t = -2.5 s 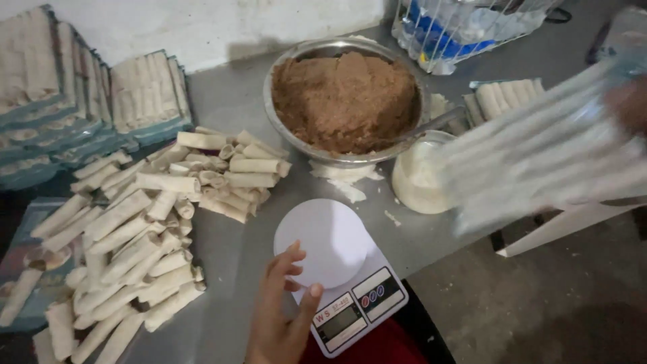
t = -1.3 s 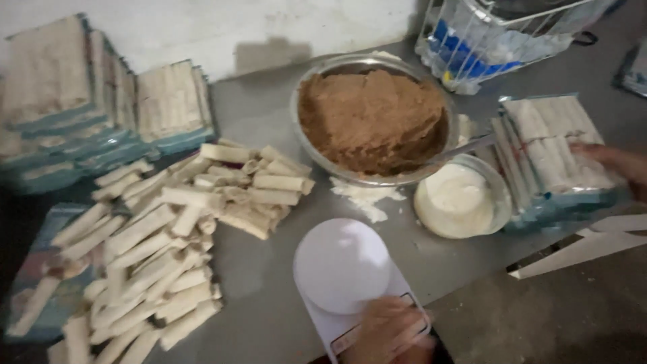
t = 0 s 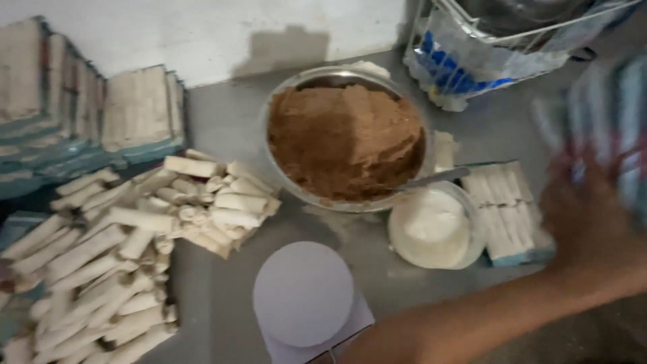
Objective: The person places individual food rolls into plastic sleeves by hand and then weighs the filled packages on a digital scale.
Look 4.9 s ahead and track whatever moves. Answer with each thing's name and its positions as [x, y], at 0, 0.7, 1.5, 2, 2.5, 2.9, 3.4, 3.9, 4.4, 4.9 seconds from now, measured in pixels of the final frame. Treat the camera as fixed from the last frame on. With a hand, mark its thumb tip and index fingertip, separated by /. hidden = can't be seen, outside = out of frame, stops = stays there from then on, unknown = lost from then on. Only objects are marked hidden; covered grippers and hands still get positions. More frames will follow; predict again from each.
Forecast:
filled pack of rolls: [602, 106] [188, 50] [197, 82] stops
stack of filled roll packs: [591, 131] [189, 96] [211, 126] stops
filled pack of rolls: [137, 109] [137, 109] [137, 106] [155, 146] [302, 286] [307, 283] [296, 283] [286, 297] stops
left hand: [586, 165]/[584, 154] [163, 58]/[179, 71] outside outside/[21, 172] [251, 340]/[219, 307] outside/[131, 359] [238, 338]/[227, 305] [264, 340]/[265, 307] [284, 337]/[287, 304] [285, 348]/[299, 302]
right hand: [629, 254]/[607, 197] [168, 17]/[196, 48] [144, 130]/[157, 135] [118, 67]/[124, 76] [359, 269]/[343, 262] [397, 288]/[390, 275] [369, 325]/[360, 310] [334, 282]/[326, 259] [326, 281]/[327, 259] [328, 282]/[326, 255]

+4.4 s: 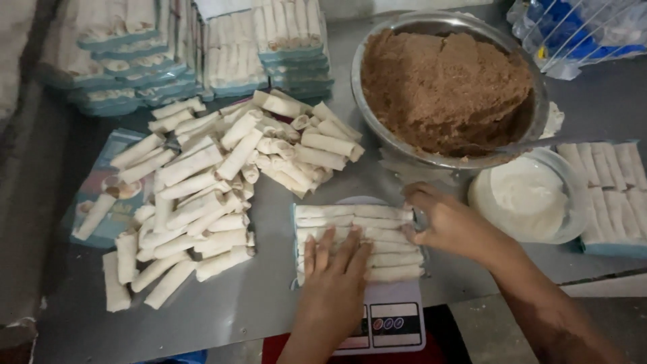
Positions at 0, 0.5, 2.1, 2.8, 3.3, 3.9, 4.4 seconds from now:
pair of white rolls: [384, 216] [386, 216] [227, 285] [101, 215] [115, 216] stops
white food roll: hidden hidden hidden [242, 189] [292, 202] [292, 193] [291, 186]
white food roll: hidden hidden hidden hidden [210, 226] [219, 219] [372, 214]
white food roll: hidden hidden hidden hidden hidden [175, 250] [193, 233]
left hand: [364, 273]/[370, 243] [360, 284]/[380, 244] [241, 296]/[213, 286] [140, 232]/[143, 208] [155, 242]/[155, 214] [200, 269]/[209, 250] [232, 237]/[225, 223]
right hand: [404, 231]/[407, 211] [406, 232]/[405, 207] [280, 270]/[270, 249] [236, 187]/[227, 181] [276, 194]/[274, 188] [252, 218]/[241, 212] [403, 222]/[400, 200]

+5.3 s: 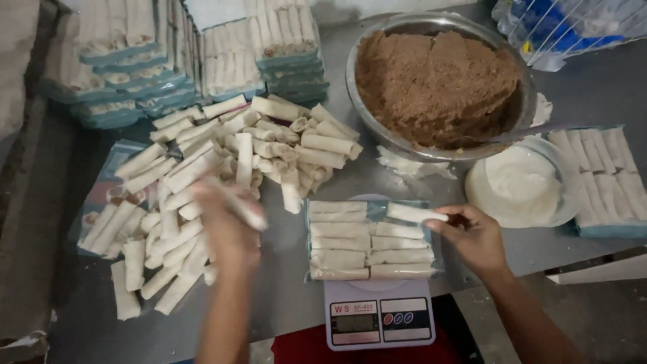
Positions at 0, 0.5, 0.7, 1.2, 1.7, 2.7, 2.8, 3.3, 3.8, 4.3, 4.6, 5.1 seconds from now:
white food roll: [417, 213] [392, 204] stops
white food roll: [238, 204] [356, 212] [371, 214] [458, 215] [434, 215] [389, 213] stops
white food roll: hidden hidden hidden hidden hidden hidden hidden [400, 246] [400, 246] [397, 249] [402, 247] [389, 155]
left hand: [199, 181]/[238, 184] [359, 224]/[360, 204] [380, 228]/[380, 200] [362, 233]/[362, 197] [358, 234]/[354, 200] [259, 263]/[241, 236] [246, 266]/[228, 242] [306, 258]/[289, 229] [331, 264]/[330, 232] [360, 277]/[370, 238] [360, 274]/[368, 236] [284, 265]/[280, 254]
right hand: [431, 226]/[439, 211] [422, 207]/[421, 200] [448, 213]/[438, 205] [467, 232]/[468, 215] [446, 224]/[440, 208] [464, 227]/[460, 220] [464, 229]/[461, 221] [442, 248]/[439, 236] [433, 252]/[421, 239] [422, 254]/[413, 243] [429, 257]/[423, 247] [412, 167]/[413, 147]

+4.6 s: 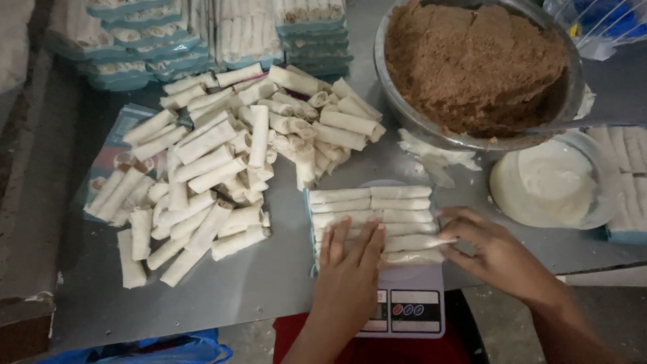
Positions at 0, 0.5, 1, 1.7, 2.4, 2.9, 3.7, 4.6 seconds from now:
white food roll: [417, 243] [414, 143] [333, 116] stops
white food roll: hidden hidden hidden [318, 209] [473, 254] [440, 264] [429, 261] [427, 261]
left hand: [369, 266]/[381, 228] [290, 250]/[286, 238] [240, 192]/[234, 190] [311, 226]/[306, 203] [382, 262]/[385, 230] [383, 265]/[383, 229] [338, 247]/[324, 215] [354, 254]/[335, 218]
right hand: [444, 255]/[439, 243] [438, 158]/[442, 136] [356, 157]/[344, 146] [338, 211]/[327, 196] [478, 258]/[466, 243] [463, 267]/[449, 251] [453, 272]/[457, 264] [447, 249]/[438, 229]

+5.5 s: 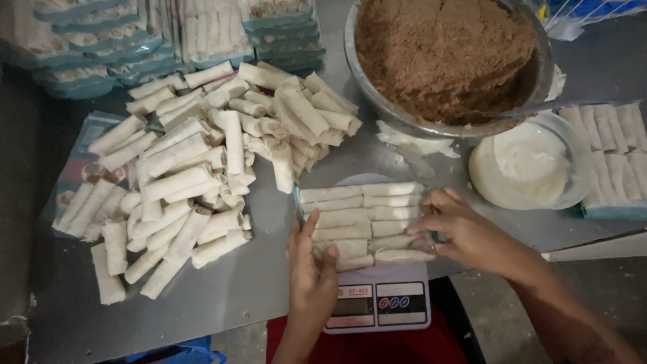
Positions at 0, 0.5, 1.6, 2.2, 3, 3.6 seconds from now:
left hand: [333, 245]/[317, 212] [332, 249]/[317, 215] [327, 238]/[305, 202] [330, 235]/[306, 197] [230, 270]/[204, 241] [326, 238]/[297, 208]
right hand: [418, 253]/[411, 239] [422, 240]/[412, 226] [437, 228]/[422, 211] [423, 191]/[411, 178] [465, 221]/[460, 208] [434, 190]/[425, 201]

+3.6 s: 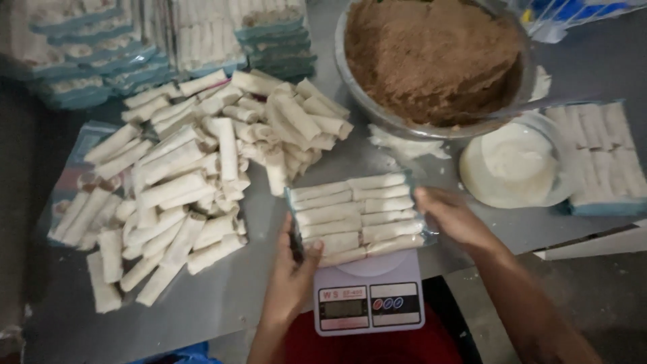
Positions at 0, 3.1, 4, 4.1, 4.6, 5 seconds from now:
filled pack of rolls: [358, 217] hidden [606, 149] stops
filled pack of rolls: [208, 34] hidden [355, 213] stops
left hand: [316, 243]/[288, 214] [278, 264]/[274, 246] [278, 250]/[259, 222] [262, 256]/[243, 228] [360, 230]/[351, 193] [373, 234]/[356, 193]

